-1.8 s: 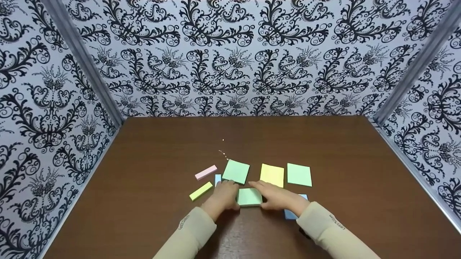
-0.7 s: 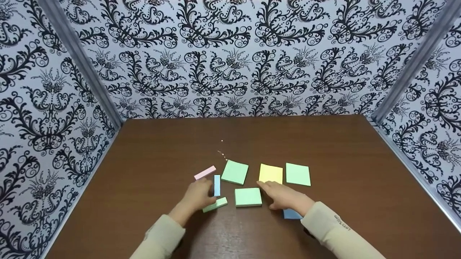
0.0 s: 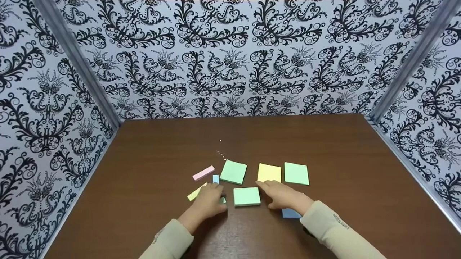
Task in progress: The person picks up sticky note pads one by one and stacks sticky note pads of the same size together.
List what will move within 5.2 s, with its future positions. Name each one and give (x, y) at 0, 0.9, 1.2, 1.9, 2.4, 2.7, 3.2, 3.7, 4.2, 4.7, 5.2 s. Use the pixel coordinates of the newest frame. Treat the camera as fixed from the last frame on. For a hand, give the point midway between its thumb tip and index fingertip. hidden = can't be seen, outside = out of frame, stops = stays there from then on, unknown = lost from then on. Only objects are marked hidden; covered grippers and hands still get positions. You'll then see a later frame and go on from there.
blue square sticky note pad: (293, 208) (292, 207) (282, 217) (256, 226) (255, 225) (254, 226) (254, 226) (254, 226) (254, 226) (254, 226) hidden
yellow square sticky note pad: (269, 174) (269, 174) (269, 174) (269, 174) (269, 174) (269, 174) (269, 174) (269, 177) (274, 186) (261, 217) (254, 224)
left hand: (224, 202) (232, 209) (237, 213) (244, 227) (243, 230) stops
right hand: (264, 196) (300, 211) (291, 220) (263, 231) (262, 231) (275, 217) (278, 178) (277, 182) (281, 189) (269, 220) (263, 227)

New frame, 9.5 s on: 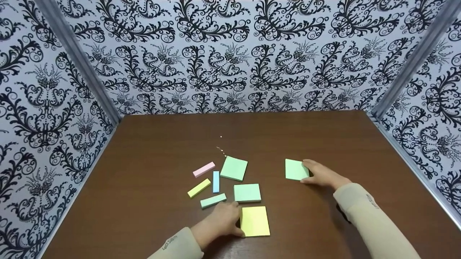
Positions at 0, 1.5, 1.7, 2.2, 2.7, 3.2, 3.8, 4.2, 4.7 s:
green square sticky note pad: (297, 170) (281, 205) (274, 217) (257, 221) stops
right hand: (303, 173) (286, 207) (279, 218) (262, 223) (261, 223) (259, 223) stops

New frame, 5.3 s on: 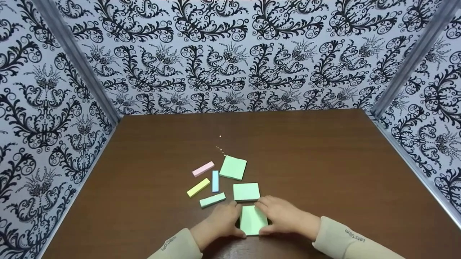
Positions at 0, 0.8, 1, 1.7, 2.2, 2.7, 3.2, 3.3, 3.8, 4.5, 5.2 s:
green square sticky note pad: (233, 167) (233, 167) (232, 167) (232, 167) (233, 168) (241, 174) (253, 207) (255, 209) (256, 218) stops
right hand: (259, 218) (242, 171) (240, 175) (243, 179) (241, 177) (250, 181) (264, 212) (265, 214) (264, 223) stops

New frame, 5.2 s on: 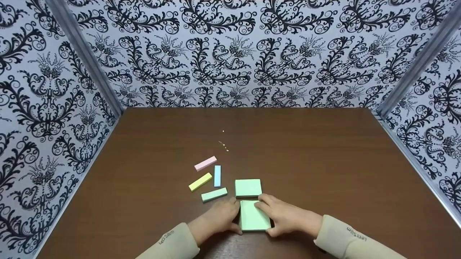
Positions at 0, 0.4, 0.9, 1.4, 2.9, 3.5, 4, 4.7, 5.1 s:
right hand: (262, 219) (262, 219) (263, 219) (262, 219) (263, 217) (279, 225) (276, 217) (264, 188) (262, 190)

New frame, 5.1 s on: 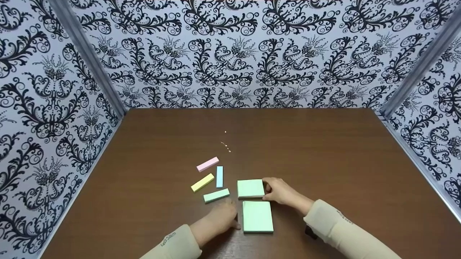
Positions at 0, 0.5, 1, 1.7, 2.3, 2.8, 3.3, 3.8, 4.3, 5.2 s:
narrow yellow sticky note pad: (202, 182) (202, 182) (202, 182) (202, 182) (202, 182) (202, 182) (202, 182) (204, 182) (211, 185) (219, 198)
left hand: (237, 225) (238, 219) (238, 221) (228, 218) (214, 199) (215, 203) (208, 191) (201, 188) (208, 189) (215, 202)
right hand: (264, 191) (263, 190) (263, 191) (271, 189) (287, 188) stops

